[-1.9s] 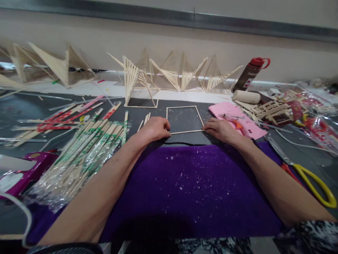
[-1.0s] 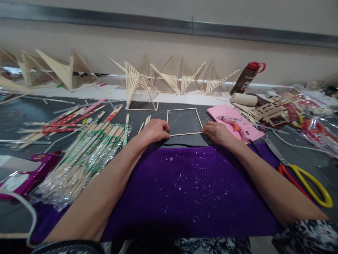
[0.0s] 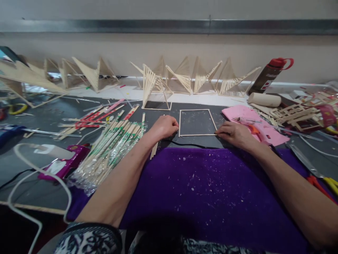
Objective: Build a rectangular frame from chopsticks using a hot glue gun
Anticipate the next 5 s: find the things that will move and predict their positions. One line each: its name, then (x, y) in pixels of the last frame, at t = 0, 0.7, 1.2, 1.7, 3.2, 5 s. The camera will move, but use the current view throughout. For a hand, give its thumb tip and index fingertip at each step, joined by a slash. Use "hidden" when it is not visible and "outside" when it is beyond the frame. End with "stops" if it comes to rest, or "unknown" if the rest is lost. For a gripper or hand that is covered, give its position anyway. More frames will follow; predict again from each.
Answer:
wooden chopstick: (198, 135) (196, 136) (197, 134) (196, 128) (208, 102) hidden
left hand: (177, 130)/(178, 131) (176, 137)/(181, 135) (178, 138)/(181, 135) (183, 129)/(182, 131) (171, 116)/(172, 109) unknown
right hand: (220, 134)/(215, 135) (194, 136)/(192, 136) (192, 133)/(193, 134) (194, 128)/(194, 128) (216, 104)/(213, 105) (237, 101)/(235, 95)

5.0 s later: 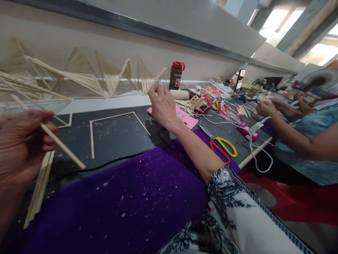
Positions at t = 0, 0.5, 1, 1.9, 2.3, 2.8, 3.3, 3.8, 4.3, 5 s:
wooden chopstick: hidden (62, 119) (68, 124) (117, 145) (121, 147) (121, 152) stops
right hand: (149, 104)/(146, 98) (98, 136)/(104, 140) (106, 133)/(108, 135) (131, 139)/(131, 142) (134, 142)/(132, 144) (133, 146)/(129, 150) (132, 146)/(129, 151) (133, 147)/(130, 151) (139, 136)/(135, 139) (146, 145)/(145, 147)

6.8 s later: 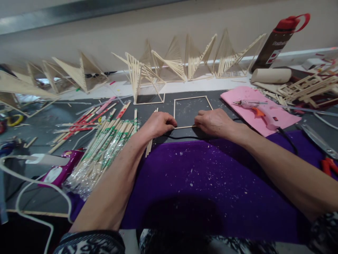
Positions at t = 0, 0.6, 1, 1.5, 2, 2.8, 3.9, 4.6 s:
right hand: (198, 124)/(199, 126) (198, 123)/(198, 125) (198, 123)/(198, 126) (223, 119)/(218, 118) (219, 121)/(214, 121) (221, 125)/(214, 124) (218, 124)/(213, 124) (218, 124)/(213, 125)

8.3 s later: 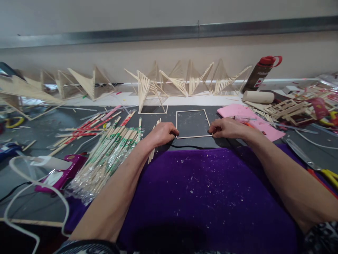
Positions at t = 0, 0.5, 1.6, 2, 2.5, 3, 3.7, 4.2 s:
right hand: (216, 136)/(212, 135) (218, 136)/(211, 135) (216, 135)/(211, 134) (216, 135)/(212, 134) (216, 135)/(212, 134) (216, 135)/(212, 134) (250, 112)/(254, 116) (252, 129)/(260, 132)

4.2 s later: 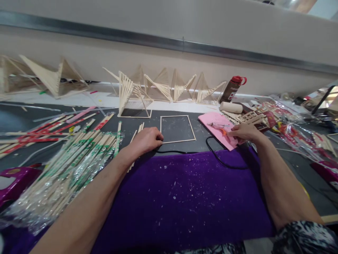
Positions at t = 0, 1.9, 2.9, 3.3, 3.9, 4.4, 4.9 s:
pink hot glue gun: (224, 130) (225, 98) (262, 98) (292, 97) (219, 131) (215, 131) (216, 132)
pink paper pad: (220, 129) (220, 129) (228, 127) (227, 128) (219, 123) stops
right hand: (227, 135)/(233, 138) (227, 105)/(223, 103) unknown

